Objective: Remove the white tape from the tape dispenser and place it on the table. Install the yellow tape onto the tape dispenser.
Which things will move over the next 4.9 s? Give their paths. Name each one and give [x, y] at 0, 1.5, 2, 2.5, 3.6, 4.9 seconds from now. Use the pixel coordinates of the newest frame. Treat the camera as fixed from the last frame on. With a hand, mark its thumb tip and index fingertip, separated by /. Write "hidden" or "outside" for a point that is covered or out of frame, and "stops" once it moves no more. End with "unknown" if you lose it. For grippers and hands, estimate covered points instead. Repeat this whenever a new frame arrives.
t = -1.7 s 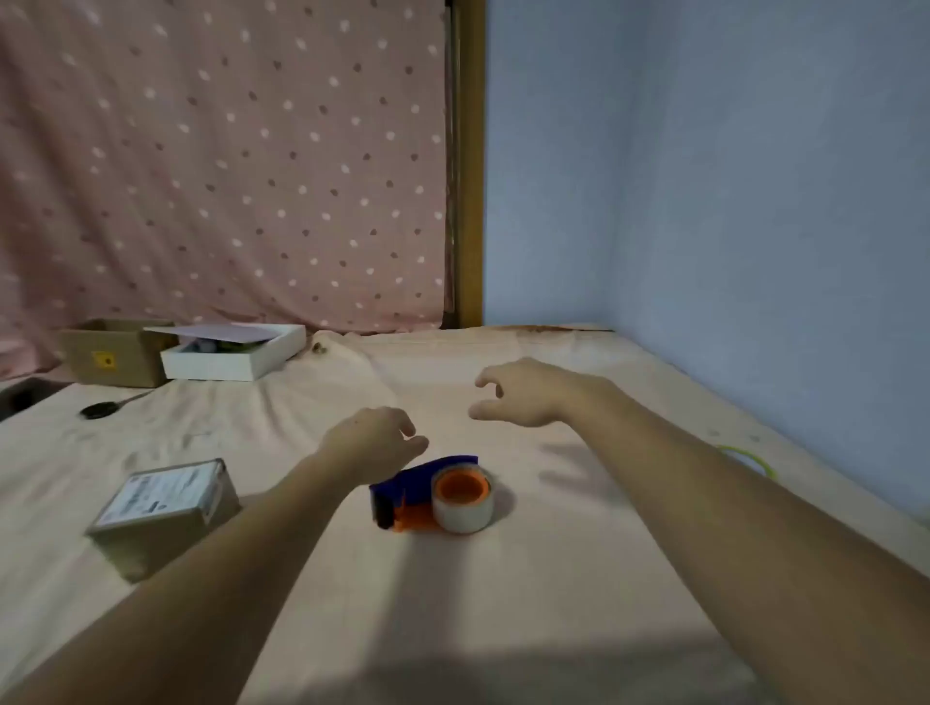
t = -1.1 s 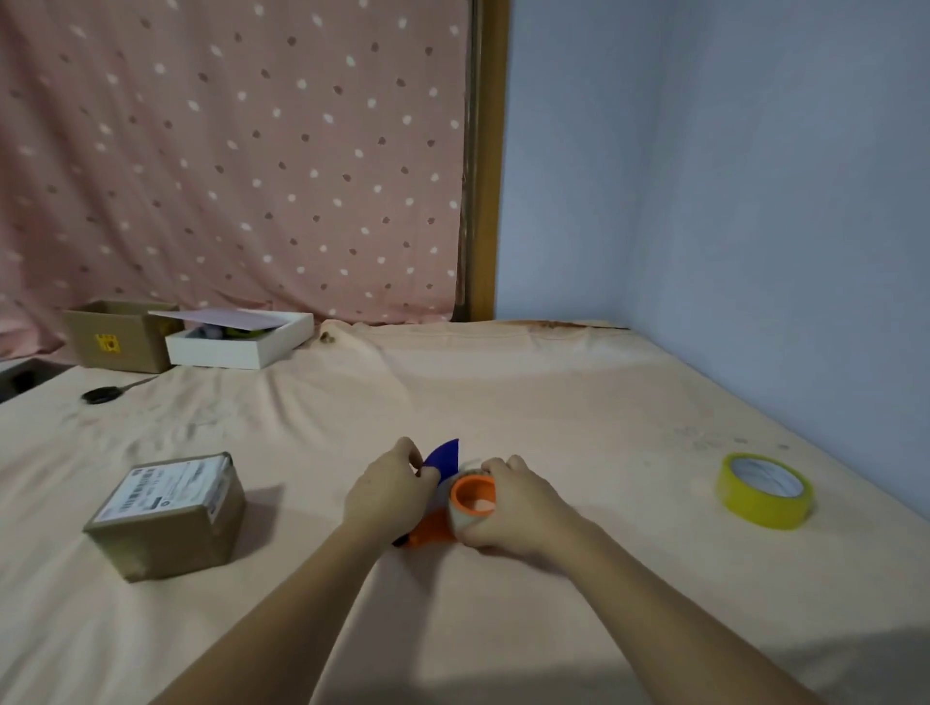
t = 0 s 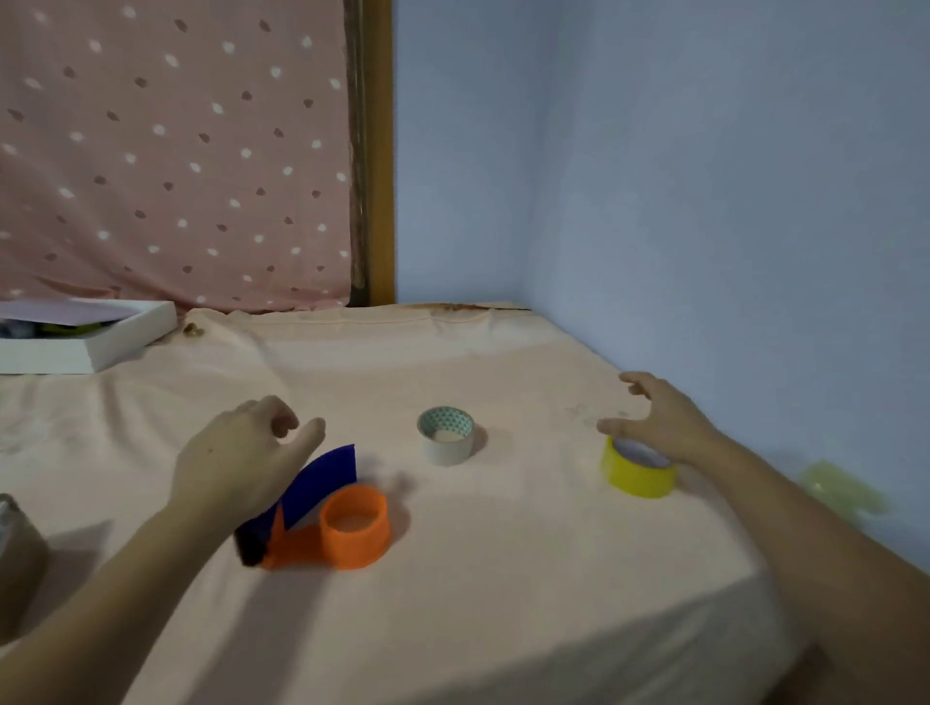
yellow tape roll: [641, 465] [335, 497] [319, 538] [324, 530] [318, 538] [354, 552]
blue and orange tape dispenser: [311, 513] [311, 513] [311, 513] [307, 509] [325, 502] [331, 503]
left hand: [320, 418]/[297, 425] [208, 480]/[212, 485] [216, 534]/[240, 537] [298, 577]/[292, 565] [283, 537]/[288, 546] [312, 529]/[270, 525]
right hand: [594, 434]/[620, 382] [352, 541]/[365, 499] [347, 578]/[350, 475] [318, 570]/[334, 485] [293, 562]/[315, 523] [326, 518]/[322, 524]

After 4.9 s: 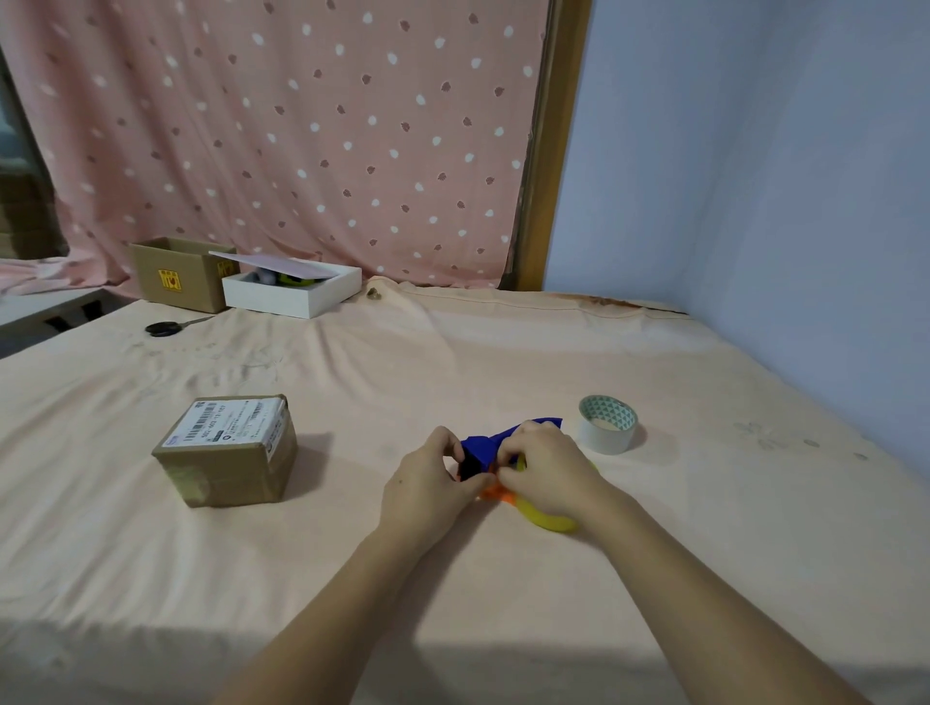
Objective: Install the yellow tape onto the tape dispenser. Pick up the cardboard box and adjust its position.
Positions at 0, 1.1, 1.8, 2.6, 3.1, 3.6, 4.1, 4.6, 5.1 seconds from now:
yellow tape roll: [543, 504] [539, 497] [534, 493] [540, 468] [539, 453] [539, 448] [547, 456] stops
blue and orange tape dispenser: [498, 461] [495, 457] [496, 453] [511, 448] [509, 442] [499, 440] [512, 439] stops
small cardboard box with white label: [227, 449] [227, 449] [227, 449] [227, 449] [227, 449] [231, 451] [381, 474] [446, 493] [445, 491]
left hand: [491, 478]/[457, 465] [458, 470]/[452, 459] [475, 474]/[456, 466] [448, 443]/[442, 450] [441, 456]/[446, 447] [263, 409]/[231, 388] [351, 430]/[354, 402] [429, 509]/[452, 427] [424, 519]/[423, 427]
right hand: [499, 472]/[497, 476] [482, 481]/[493, 473] [497, 467]/[502, 477] [524, 486]/[516, 440] [508, 482]/[528, 425] [470, 455]/[493, 427] [390, 494]/[413, 433] [460, 522]/[485, 484] [557, 442]/[569, 404]

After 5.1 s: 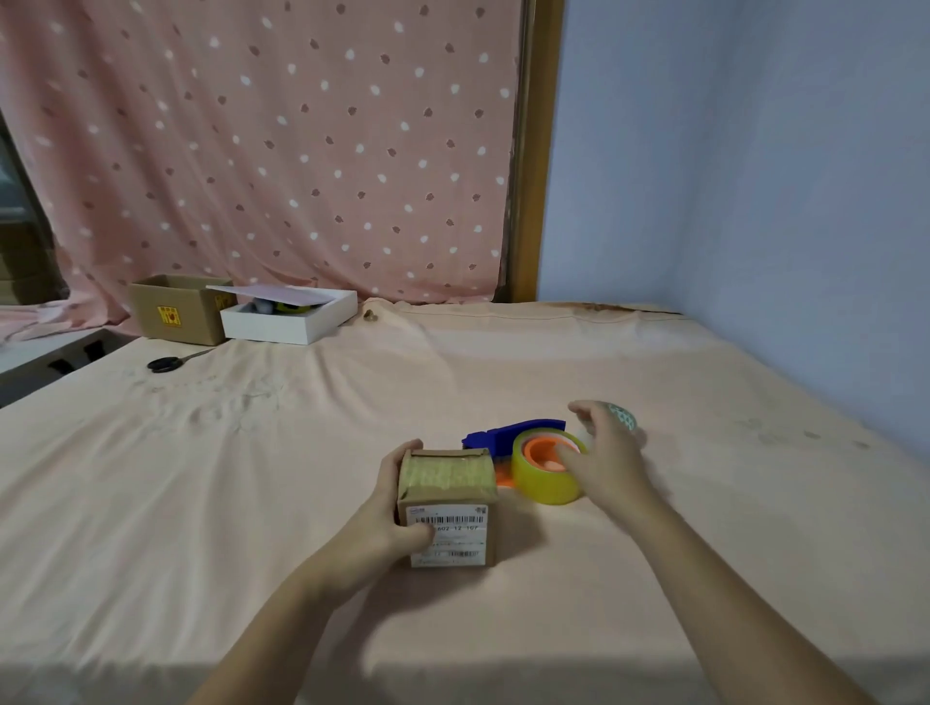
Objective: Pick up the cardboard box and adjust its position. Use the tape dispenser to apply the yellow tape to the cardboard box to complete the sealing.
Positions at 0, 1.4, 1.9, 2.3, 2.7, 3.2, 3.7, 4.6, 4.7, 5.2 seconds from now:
yellow tape roll: [549, 465] [529, 367] [556, 392] [576, 401] [586, 402] [595, 404] [592, 412] [597, 418] stops
blue and orange tape dispenser: [516, 449] [491, 346] [516, 373] [534, 383] [543, 385] [550, 391] [548, 398] [555, 405] stops
small cardboard box with white label: [449, 507] [496, 496] stops
left hand: [430, 537]/[424, 445] [419, 396]/[439, 405] [432, 418]/[429, 432] [444, 416]/[442, 435] [418, 415]/[424, 430] [434, 438]/[433, 439] [436, 458]/[435, 456] [449, 460]/[449, 467] [450, 456]/[445, 468] [444, 448]/[448, 461]
right hand: [558, 451]/[567, 413] [531, 340]/[531, 300] [539, 375]/[534, 307] [557, 381]/[532, 327] [572, 386]/[529, 338] [566, 379]/[533, 351] [557, 379]/[528, 361] [556, 389]/[531, 374] [556, 389]/[533, 373] [562, 394]/[538, 380]

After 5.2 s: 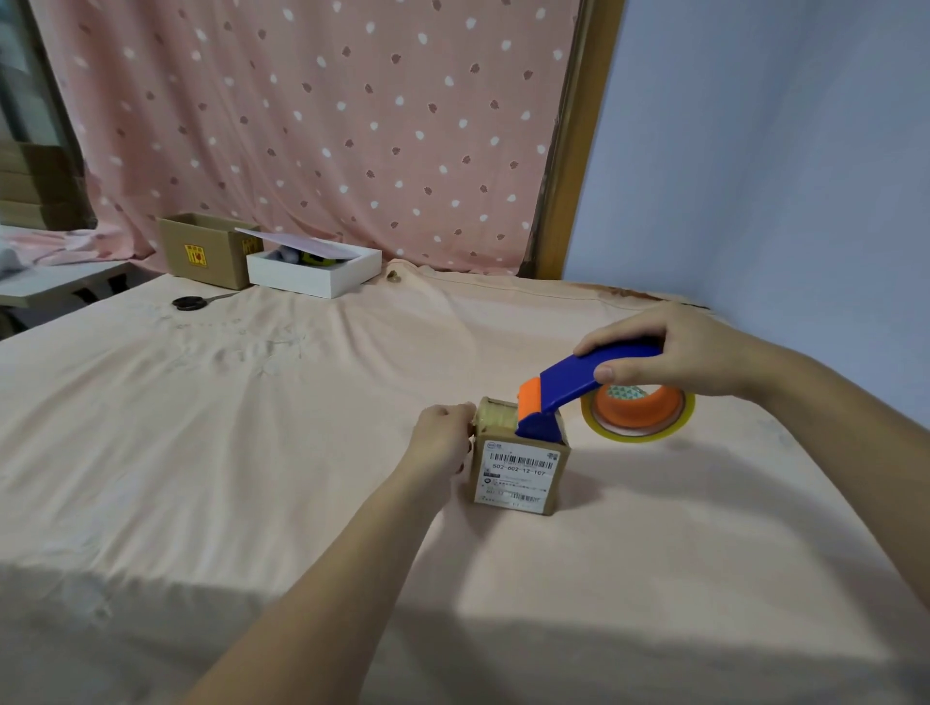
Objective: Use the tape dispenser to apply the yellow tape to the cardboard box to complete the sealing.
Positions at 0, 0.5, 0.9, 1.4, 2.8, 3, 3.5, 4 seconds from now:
yellow tape roll: [638, 403] [631, 398] [643, 406] [654, 408] [707, 437] [697, 429] [666, 452] [660, 481]
blue and orange tape dispenser: [593, 384] [588, 381] [599, 387] [610, 393] [661, 420] [653, 416] [626, 428] [629, 445]
left hand: [467, 413]/[471, 425] [480, 382]/[478, 372] [498, 420]/[504, 398] [545, 478]/[518, 425] [539, 481]/[519, 422] [539, 482]/[518, 421] [534, 474]/[497, 398] [537, 469]/[526, 408]
right hand: [602, 369]/[576, 353] [584, 365]/[568, 349] [623, 400]/[593, 346] [636, 348]/[602, 353] [663, 412]/[632, 392] [649, 403]/[624, 391] [649, 393]/[640, 400] [658, 419]/[659, 420]

